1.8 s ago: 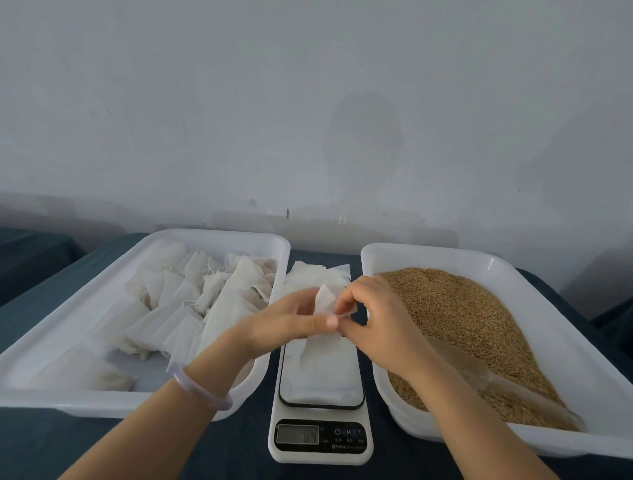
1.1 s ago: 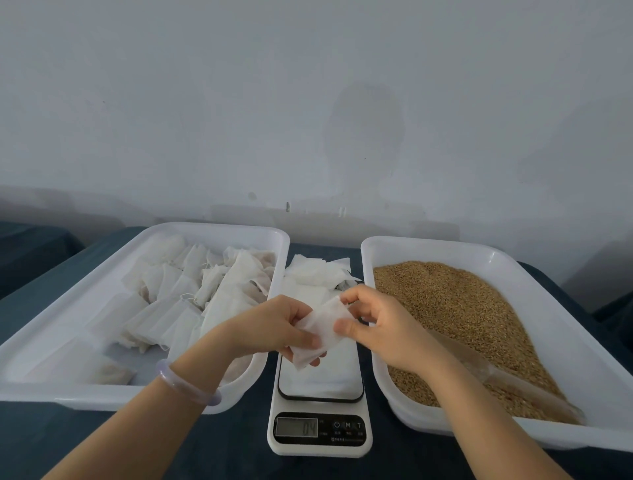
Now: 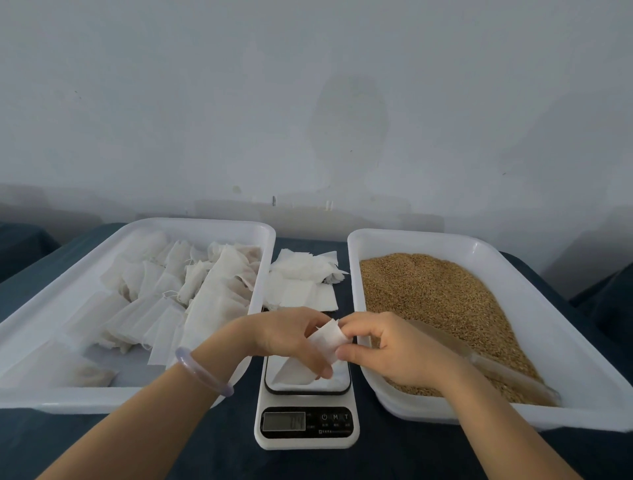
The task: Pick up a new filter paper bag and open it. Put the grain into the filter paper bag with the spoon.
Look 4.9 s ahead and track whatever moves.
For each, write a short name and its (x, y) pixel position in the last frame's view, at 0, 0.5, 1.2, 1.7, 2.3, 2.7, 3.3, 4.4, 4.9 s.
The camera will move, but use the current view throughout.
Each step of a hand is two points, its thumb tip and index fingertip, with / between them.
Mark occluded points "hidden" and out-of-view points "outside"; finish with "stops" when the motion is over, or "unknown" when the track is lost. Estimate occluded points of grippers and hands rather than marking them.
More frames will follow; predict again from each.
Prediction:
white filter paper bag: (315, 351) (315, 321) (303, 322) (350, 292) (411, 306) (421, 325) (419, 324) (397, 325) (396, 321)
clear plastic scoop: (473, 360) (453, 352) (405, 303) (443, 327) (517, 310) (499, 307) (487, 298) (464, 295) (475, 313)
left hand: (328, 375)/(338, 354) (335, 337)/(332, 316) (332, 335)/(323, 314) (373, 312)/(360, 290) (433, 326)/(417, 294) (451, 346)/(424, 310) (444, 327)/(412, 303) (419, 328)/(390, 312) (414, 316)/(389, 312)
right hand: (339, 343)/(328, 340) (469, 370)/(472, 359) (415, 319)/(417, 317) (465, 333)/(457, 314) (557, 321)/(547, 299) (534, 301)/(517, 285) (522, 293)/(504, 277) (503, 296)/(487, 278) (508, 316)/(499, 297)

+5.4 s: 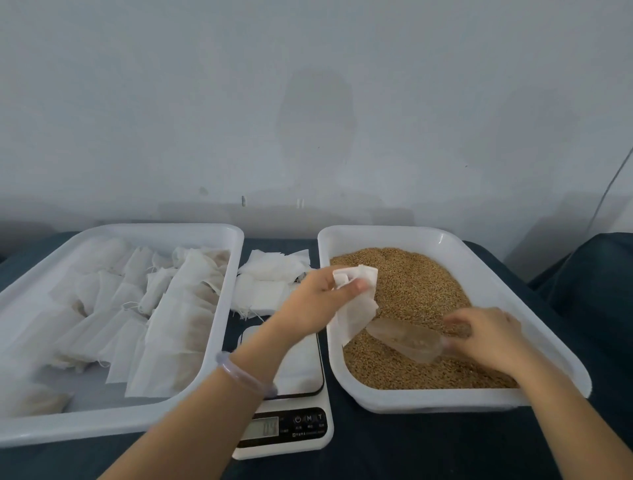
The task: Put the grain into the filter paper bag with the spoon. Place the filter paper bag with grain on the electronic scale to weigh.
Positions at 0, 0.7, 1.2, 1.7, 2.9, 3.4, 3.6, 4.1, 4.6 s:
white filter paper bag: (354, 302) (275, 330) (278, 338) (278, 346) (280, 333) stops
left hand: (366, 279)/(372, 284) (271, 331)/(247, 328) (273, 327)/(260, 334) (266, 331)/(254, 342) (276, 335)/(277, 315) (277, 335)/(277, 316) (277, 336)/(278, 319) stops
right hand: (425, 331)/(423, 309) (276, 334)/(297, 329) (276, 340)/(303, 338) (274, 342)/(302, 344) (266, 351)/(278, 295) (265, 352)/(277, 299) (266, 351)/(277, 300) stops

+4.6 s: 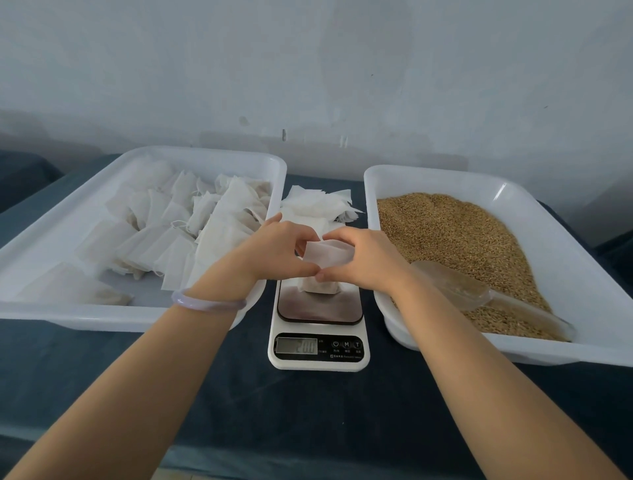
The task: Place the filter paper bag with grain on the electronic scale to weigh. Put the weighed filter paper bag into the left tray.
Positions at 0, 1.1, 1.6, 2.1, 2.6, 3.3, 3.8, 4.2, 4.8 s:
white filter paper bag: (324, 264) (331, 253) (335, 240) (336, 241) (330, 232) (382, 217) (409, 219) (421, 227) (430, 239)
clear plastic scoop: (478, 295) (478, 295) (478, 295) (478, 295) (469, 268) (487, 268) (460, 293) (536, 244) (530, 213)
left hand: (320, 266)/(323, 251) (325, 258)/(323, 237) (342, 278)/(343, 270) (347, 270)/(339, 261) (348, 245)/(342, 243) (395, 260)/(393, 233) (423, 249)/(411, 216) (432, 254)/(420, 223) (429, 255)/(429, 225)
right hand: (311, 277)/(319, 235) (333, 249)/(324, 231) (350, 238)/(355, 223) (439, 245)/(429, 231) (484, 278)/(474, 260) (503, 280)/(496, 257) (478, 293)/(466, 274) (569, 253)/(560, 226) (567, 197)/(546, 176)

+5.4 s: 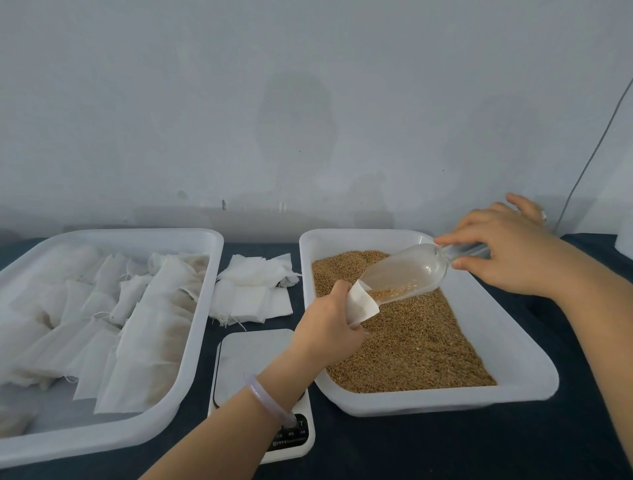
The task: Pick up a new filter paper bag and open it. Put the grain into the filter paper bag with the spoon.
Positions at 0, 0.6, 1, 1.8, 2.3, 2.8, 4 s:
white filter paper bag: (358, 307) (344, 304) (341, 312) (269, 313) (258, 346) (256, 352) (255, 344)
clear plastic scoop: (420, 268) (429, 281) (389, 349) (405, 351) stops
left hand: (356, 321)/(353, 295) (358, 321)/(352, 301) (355, 286)/(374, 293) (260, 319)/(253, 324) (250, 342)/(242, 348) (244, 340)/(243, 353) (243, 335)/(254, 323)
right hand: (445, 253)/(428, 234) (448, 293)/(436, 274) (386, 346)/(378, 320) (270, 325)/(276, 319) (273, 332)/(280, 340) (259, 341)/(278, 352) (266, 344)/(253, 311)

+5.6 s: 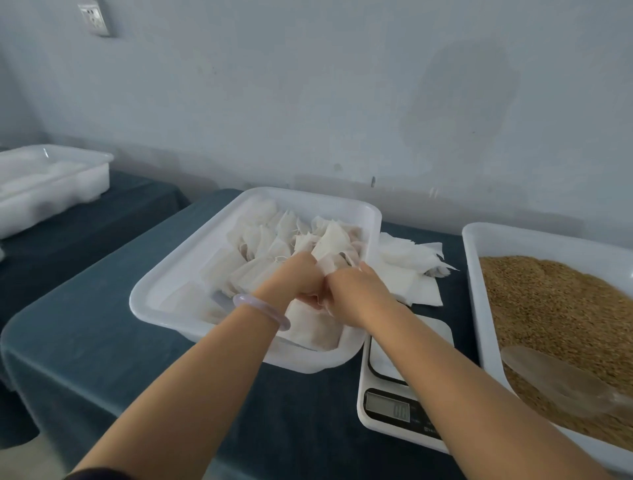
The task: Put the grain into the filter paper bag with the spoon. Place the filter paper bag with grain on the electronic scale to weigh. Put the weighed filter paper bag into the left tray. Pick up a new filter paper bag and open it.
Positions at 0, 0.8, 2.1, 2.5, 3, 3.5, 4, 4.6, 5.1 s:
white filter paper bag: (326, 277) (315, 294) (319, 290) stops
white filter paper bag: hidden hidden (397, 272) (407, 287) (456, 290) (431, 287) (430, 310) (431, 315) (431, 334)
left hand: (316, 273)/(318, 276) (302, 282)/(307, 281) (405, 281)/(409, 292) (403, 279)/(410, 261) (441, 305)/(440, 258) (428, 286)/(423, 286) (439, 306)/(424, 308) (437, 311)/(418, 318) (438, 327)/(438, 314)
right hand: (323, 287)/(324, 286) (323, 289)/(319, 281) (406, 282)/(403, 275) (425, 269)/(418, 268) (481, 280)/(485, 307) (482, 279)/(489, 258) (445, 306)/(451, 298) (447, 304)/(452, 305) (442, 313)/(440, 325)

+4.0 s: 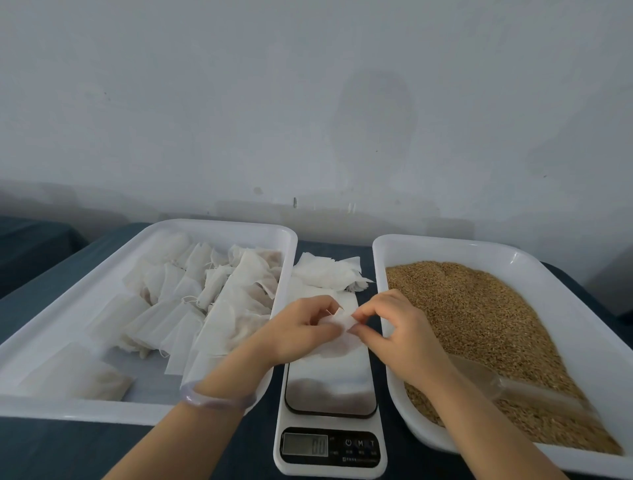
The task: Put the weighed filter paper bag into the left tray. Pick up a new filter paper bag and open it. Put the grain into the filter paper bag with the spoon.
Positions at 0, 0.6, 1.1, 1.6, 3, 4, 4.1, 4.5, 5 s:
white filter paper bag: (336, 334) (337, 338) (338, 359) (336, 355) (329, 326) (415, 316) (433, 316) (451, 326) (449, 333)
clear plastic scoop: (494, 384) (494, 384) (494, 384) (494, 384) (484, 347) (500, 356) (527, 341) (553, 327) (532, 317)
left hand: (344, 328)/(331, 332) (345, 332)/(326, 344) (347, 348)/(343, 337) (347, 353)/(358, 318) (344, 306)/(354, 322) (447, 321)/(435, 304) (459, 327)/(442, 306) (469, 342)/(450, 316) (485, 357)/(449, 326)
right hand: (349, 327)/(353, 318) (349, 325)/(352, 326) (345, 336)/(344, 348) (356, 324)/(343, 328) (533, 357)/(513, 328) (549, 370)/(533, 344) (579, 362)/(560, 334) (618, 330)/(595, 303) (588, 299)/(555, 275)

